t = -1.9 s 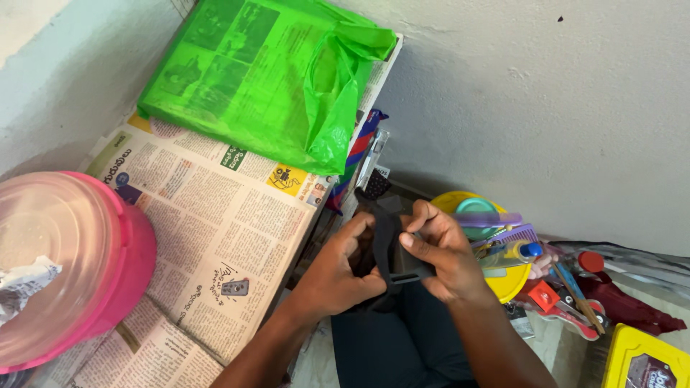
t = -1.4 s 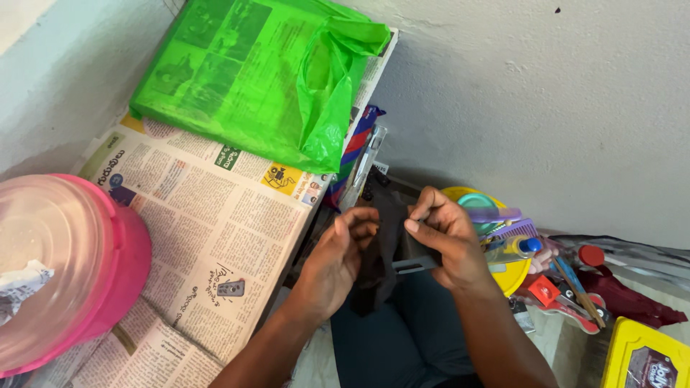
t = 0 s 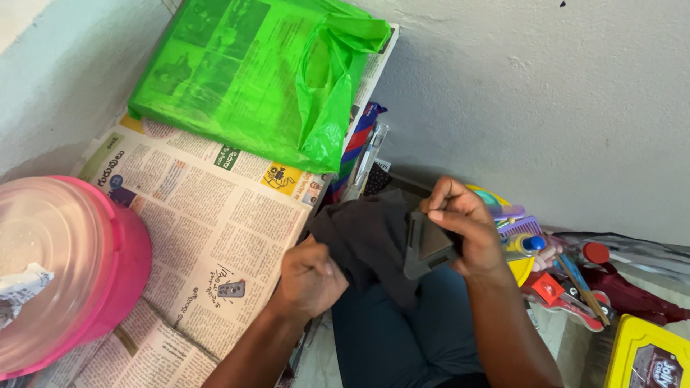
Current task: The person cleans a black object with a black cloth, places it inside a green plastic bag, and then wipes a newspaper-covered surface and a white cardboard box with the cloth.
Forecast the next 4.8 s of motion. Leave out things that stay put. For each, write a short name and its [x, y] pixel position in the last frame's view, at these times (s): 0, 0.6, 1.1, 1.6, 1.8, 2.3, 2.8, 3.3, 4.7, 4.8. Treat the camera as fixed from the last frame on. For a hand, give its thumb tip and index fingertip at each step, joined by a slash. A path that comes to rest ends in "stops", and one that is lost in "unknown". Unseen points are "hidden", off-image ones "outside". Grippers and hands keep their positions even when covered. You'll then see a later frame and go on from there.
black cloth: [367, 239] [364, 242] [370, 253] [374, 268] [374, 259] [377, 257] [373, 272] [376, 259] [364, 269] [369, 267]
small black plastic stand: [429, 245] [420, 256] [412, 263] [411, 275] [411, 272] [410, 275] [404, 274] [410, 270] [415, 248] [414, 250]
left hand: [325, 267]/[346, 241] [355, 230]/[364, 219] [377, 251]/[381, 251] [378, 268]/[376, 265] [382, 267]/[381, 255] [383, 271]/[383, 253] [378, 244]/[370, 259] [382, 255]/[385, 248] [364, 253]/[378, 228] [370, 257]/[384, 234]
right hand: [435, 213]/[437, 208] [425, 227]/[432, 220] [408, 242]/[417, 238] [402, 249]/[414, 247] [401, 248]/[414, 242] [403, 244]/[410, 238] [394, 242]/[410, 238] [403, 237]/[411, 233] [421, 217]/[434, 214] [420, 218]/[430, 215]

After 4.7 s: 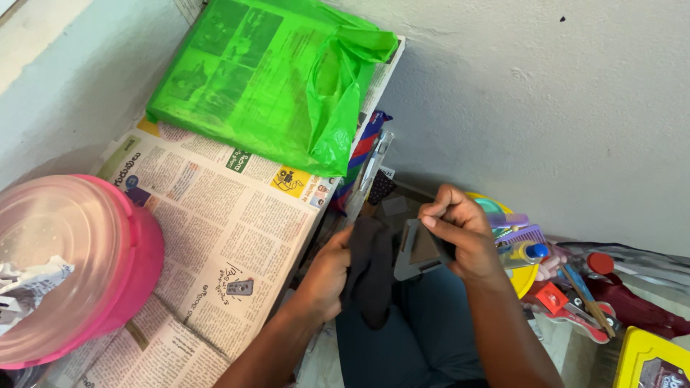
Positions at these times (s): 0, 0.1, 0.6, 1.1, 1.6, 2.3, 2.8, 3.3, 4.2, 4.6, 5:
black cloth: [370, 269] [374, 268] [377, 254] [376, 259] [369, 247] [380, 266] [381, 265] [382, 267] [382, 266] [369, 249] [367, 254]
small black plastic stand: [420, 250] [419, 251] [407, 259] [408, 242] [396, 236] [398, 241] [402, 233] [393, 227] [396, 229] [398, 216] [393, 224]
left hand: [370, 254]/[384, 230] [375, 258]/[390, 236] [381, 250]/[392, 244] [380, 248]/[397, 228] [376, 244]/[384, 229] [382, 250]/[385, 258] [394, 256]/[390, 241] [393, 248]/[383, 243] [368, 232]/[376, 234] [347, 224]/[362, 223] [348, 226]/[363, 216]
right hand: [427, 220]/[439, 217] [425, 221]/[436, 218] [403, 239]/[420, 236] [416, 214]/[426, 213] [406, 223]/[408, 216] [394, 237]/[395, 235] [413, 219]/[413, 213] [398, 221]/[396, 216] [413, 213]/[402, 207] [422, 206]/[417, 186] [415, 214]/[411, 199]

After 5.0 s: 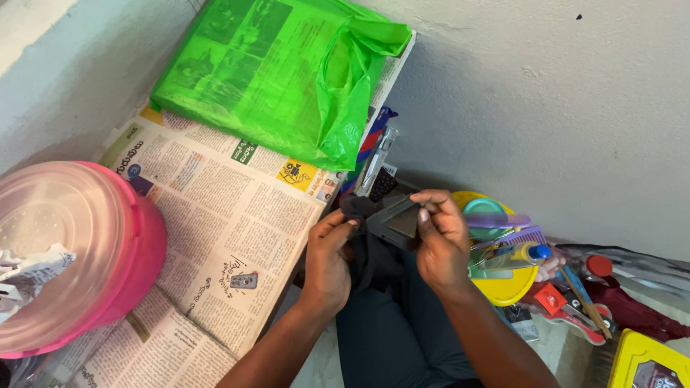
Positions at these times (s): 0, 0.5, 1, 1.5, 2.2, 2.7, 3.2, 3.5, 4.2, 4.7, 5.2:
black cloth: [372, 250] [369, 250] [380, 264] [381, 261] [380, 263] [380, 272] [381, 258] [379, 257] [381, 261] [379, 275] [375, 255]
small black plastic stand: [399, 221] [401, 240] [413, 256] [409, 248] [415, 253] [413, 266] [411, 257] [413, 253] [412, 266] [409, 273] [399, 217]
left hand: [353, 222]/[369, 212] [384, 251]/[378, 254] [400, 270]/[386, 262] [395, 271]/[396, 248] [400, 264]/[389, 260] [399, 278]/[386, 270] [394, 276]/[387, 258] [390, 278]/[398, 249] [391, 255]/[396, 240] [386, 257]/[382, 260] [369, 229]/[367, 226]
right hand: [421, 211]/[417, 196] [417, 229]/[403, 221] [415, 243]/[398, 219] [413, 238]/[404, 203] [419, 233]/[403, 213] [411, 248]/[397, 222] [410, 240]/[400, 211] [418, 231]/[407, 205] [412, 243]/[395, 209] [398, 256]/[380, 216] [412, 239]/[405, 192]

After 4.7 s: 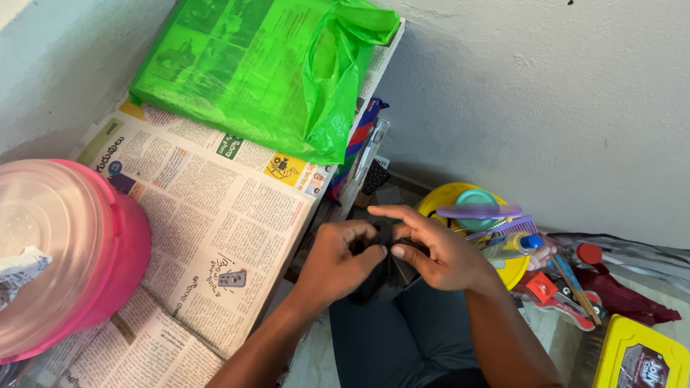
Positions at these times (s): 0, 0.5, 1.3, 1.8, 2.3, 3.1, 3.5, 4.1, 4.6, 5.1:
black cloth: [371, 269] [367, 250] [372, 254] [358, 250] [369, 245] [411, 296] [402, 311] [399, 309] [418, 308] [380, 249]
small black plastic stand: [401, 267] [391, 211] [400, 232] [385, 221] [395, 206] [583, 194] [520, 249] [501, 254] [520, 253] hidden
left hand: [378, 252]/[375, 255] [361, 223]/[359, 221] [373, 230]/[373, 224] [359, 217]/[359, 224] [367, 229]/[359, 236] [390, 315]/[384, 309] [385, 329]/[385, 317] [384, 324]/[380, 323] [395, 312]/[390, 309] [359, 254]/[370, 239]
right hand: [390, 251]/[372, 211] [405, 233]/[397, 186] [405, 248]/[381, 205] [399, 221]/[375, 183] [408, 211]/[403, 164] [576, 209]/[611, 176] [522, 254]/[539, 242] [501, 256]/[518, 247] [561, 222]/[578, 216] [378, 282]/[383, 227]

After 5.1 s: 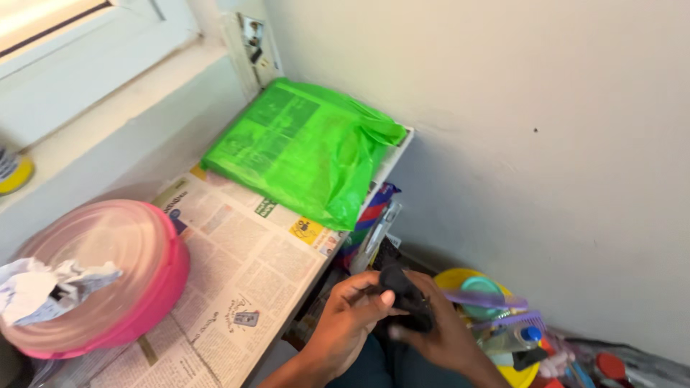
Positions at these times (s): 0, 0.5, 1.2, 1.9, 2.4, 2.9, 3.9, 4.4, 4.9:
black cloth: [404, 300] [433, 263] [426, 279] [449, 172] [327, 197] [226, 143] [275, 163] [265, 96] [248, 101]
green plastic bag with contents: [304, 149] [304, 149] [278, 49] [227, 91] [236, 109] [241, 51] [220, 86] [242, 70] [238, 60]
left hand: [389, 298]/[398, 287] [356, 246]/[316, 213] [213, 58]/[242, 74] [185, 105]/[148, 77] [106, 95]/[84, 55] [171, 90]/[194, 80] [122, 85]/[137, 61] [163, 78]/[189, 56] [155, 79]/[184, 60]
right hand: [399, 334]/[406, 285] [437, 262]/[419, 261] [438, 268]/[424, 262] [428, 224]/[431, 202] [322, 192]/[330, 188] [190, 174]/[186, 102] [256, 171]/[271, 135] [241, 14]/outside [238, 134]/[235, 79]

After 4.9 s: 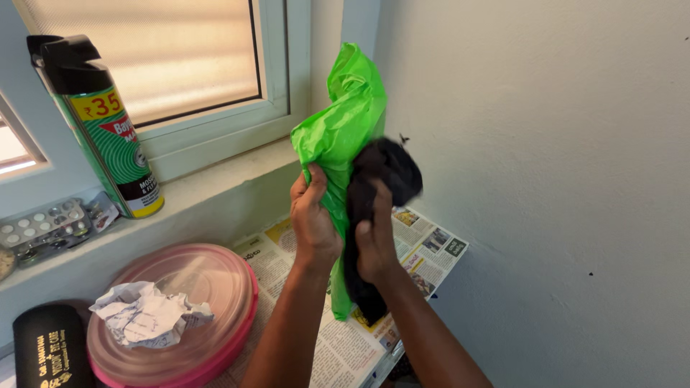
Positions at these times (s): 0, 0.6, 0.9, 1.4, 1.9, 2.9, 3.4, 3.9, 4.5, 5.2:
black cloth: [377, 199] [381, 257] [370, 251] [376, 171] [362, 273] [402, 274] [368, 301] [390, 303] [400, 303] [421, 335]
green plastic bag with contents: [345, 151] [342, 167] [323, 159] [332, 152] [308, 165] [351, 149] [369, 161] [368, 159] [392, 176] [412, 178]
left hand: [312, 166]/[335, 156] [300, 163]/[322, 147] [289, 170]/[307, 147] [315, 182]/[325, 153] [261, 169]/[276, 145] [242, 166]/[263, 143] [236, 173]/[256, 146] [230, 168]/[252, 141] [260, 175]/[286, 152] [289, 168]/[304, 153]
right hand: [364, 224]/[370, 179] [374, 198]/[381, 186] [353, 277]/[366, 239] [367, 172]/[377, 150] [340, 301]/[348, 263] [462, 205]/[444, 191] [423, 254]/[400, 233] [471, 241]/[438, 229] [453, 264]/[426, 239] [437, 264]/[455, 241]

